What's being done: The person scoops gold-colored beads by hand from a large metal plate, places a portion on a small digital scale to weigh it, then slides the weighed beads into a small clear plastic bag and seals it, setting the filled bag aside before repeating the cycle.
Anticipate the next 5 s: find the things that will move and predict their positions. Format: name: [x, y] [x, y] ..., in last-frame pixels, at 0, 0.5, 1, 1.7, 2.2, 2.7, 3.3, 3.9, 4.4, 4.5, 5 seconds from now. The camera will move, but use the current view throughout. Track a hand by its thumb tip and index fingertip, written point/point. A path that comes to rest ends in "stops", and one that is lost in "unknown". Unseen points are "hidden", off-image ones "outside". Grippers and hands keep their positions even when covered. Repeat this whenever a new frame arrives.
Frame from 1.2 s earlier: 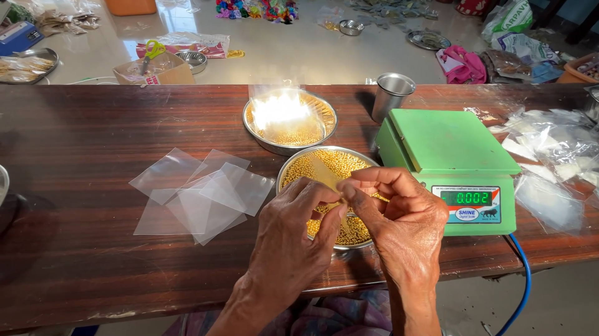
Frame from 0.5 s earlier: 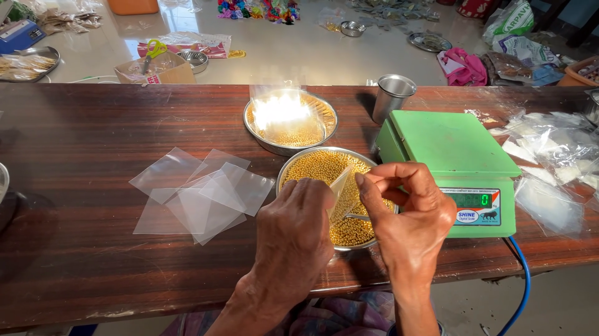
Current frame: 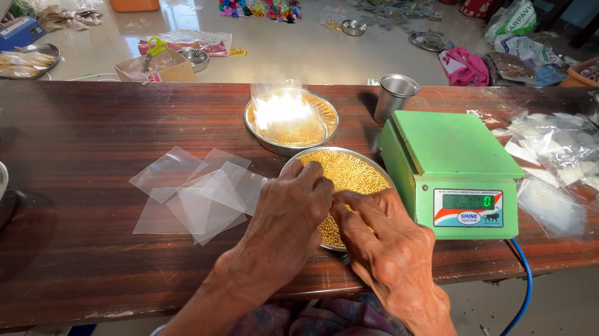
small clear plastic bag: [346, 191] [349, 192] [351, 188] [328, 170] [302, 168] [336, 172] [344, 170] [334, 169] [324, 168] [325, 167] [336, 175]
handful of gold beads: hidden hidden hidden hidden hidden [358, 169] [359, 150] [354, 154] [357, 155] stops
left hand: [312, 213]/[321, 197] [328, 221]/[330, 210] [327, 223]/[326, 210] [301, 177]/[316, 164] [283, 166]/[290, 151] [325, 180]/[319, 170] [335, 179]/[332, 165] [326, 182]/[322, 164] [315, 178]/[315, 147] [318, 180]/[316, 149] [333, 184]/[330, 159]
right hand: [347, 231]/[336, 202] [352, 257]/[345, 231] [352, 248]/[340, 220] [362, 207]/[364, 194] [318, 209]/[312, 182] [347, 180]/[345, 174] [347, 157]/[344, 152] [345, 161]/[349, 157] [334, 196]/[337, 170] [336, 189]/[337, 172] [351, 160]/[348, 155]

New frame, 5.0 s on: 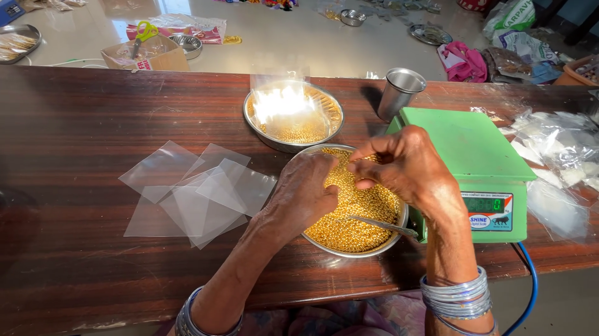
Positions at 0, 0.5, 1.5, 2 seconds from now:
handful of gold beads: [367, 161] [339, 190] [333, 198] [334, 194]
left hand: [336, 190]/[334, 163] [325, 189]/[326, 157] [327, 166]/[333, 171] [325, 155]/[322, 140]
right hand: [357, 166]/[353, 160] [362, 165]/[377, 167] [366, 174]/[369, 171] [362, 187]/[363, 166]

